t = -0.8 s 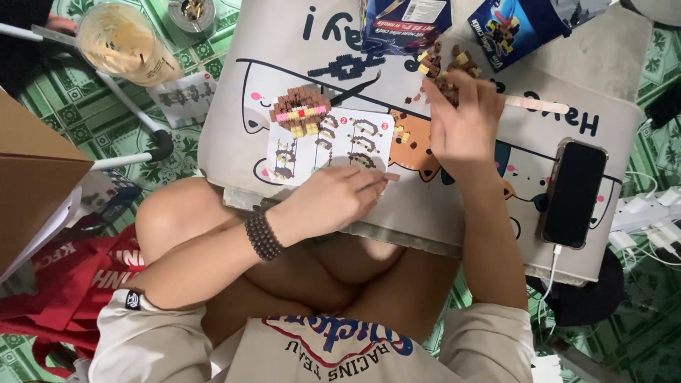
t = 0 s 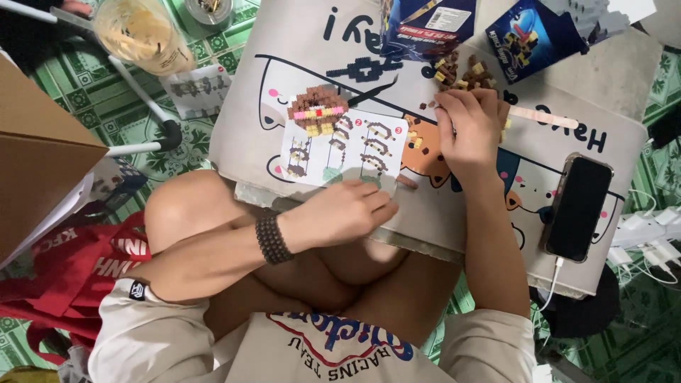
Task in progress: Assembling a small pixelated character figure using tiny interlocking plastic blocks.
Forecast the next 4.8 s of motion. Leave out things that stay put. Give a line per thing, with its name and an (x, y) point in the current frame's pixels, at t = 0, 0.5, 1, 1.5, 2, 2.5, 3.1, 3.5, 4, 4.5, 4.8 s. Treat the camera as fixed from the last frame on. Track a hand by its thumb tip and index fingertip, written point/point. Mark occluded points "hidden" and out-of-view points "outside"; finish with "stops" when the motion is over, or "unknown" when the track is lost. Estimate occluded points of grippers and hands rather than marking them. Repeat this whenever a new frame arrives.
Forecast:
tiny brown plastic block: hidden hidden hidden hidden hidden hidden (398, 143) (384, 150) (378, 152) (373, 153) (371, 151)
left hand: (384, 215)/(382, 213) (392, 217)/(389, 216) (391, 204)/(398, 196) (393, 202)/(411, 178) (392, 203)/(401, 172) (387, 203)/(392, 175) (381, 162)/(399, 127) (379, 155)/(385, 157) (371, 159)/(370, 158) (363, 150)/(366, 157) (364, 153)/(369, 145)
right hand: (436, 90)/(435, 91) (435, 121)/(439, 113) (432, 121)/(430, 123) (442, 104)/(436, 98) (449, 96)/(449, 69) (443, 99)/(442, 85) (401, 142)/(409, 129) (385, 155)/(389, 139) (405, 167)/(402, 168) (386, 153)/(381, 154) (377, 152)/(377, 153)

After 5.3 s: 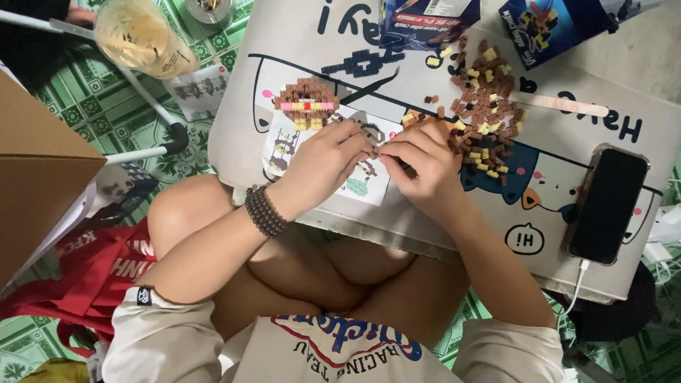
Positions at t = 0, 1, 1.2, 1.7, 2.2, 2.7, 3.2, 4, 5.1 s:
left hand: (368, 151)/(363, 154) (366, 147)/(364, 154) (365, 145)/(365, 151) (366, 144)/(368, 151) (370, 153)/(372, 150) (365, 153)/(370, 148) (369, 142)/(378, 124) (373, 140)/(376, 116) (371, 141)/(375, 115)
right hand: (382, 148)/(381, 152) (380, 152)/(382, 154) (380, 151)/(382, 154) (380, 150)/(380, 155) (381, 151)/(377, 146) (376, 152)/(371, 146) (380, 150)/(387, 134) (376, 152)/(383, 135) (377, 154)/(382, 140)

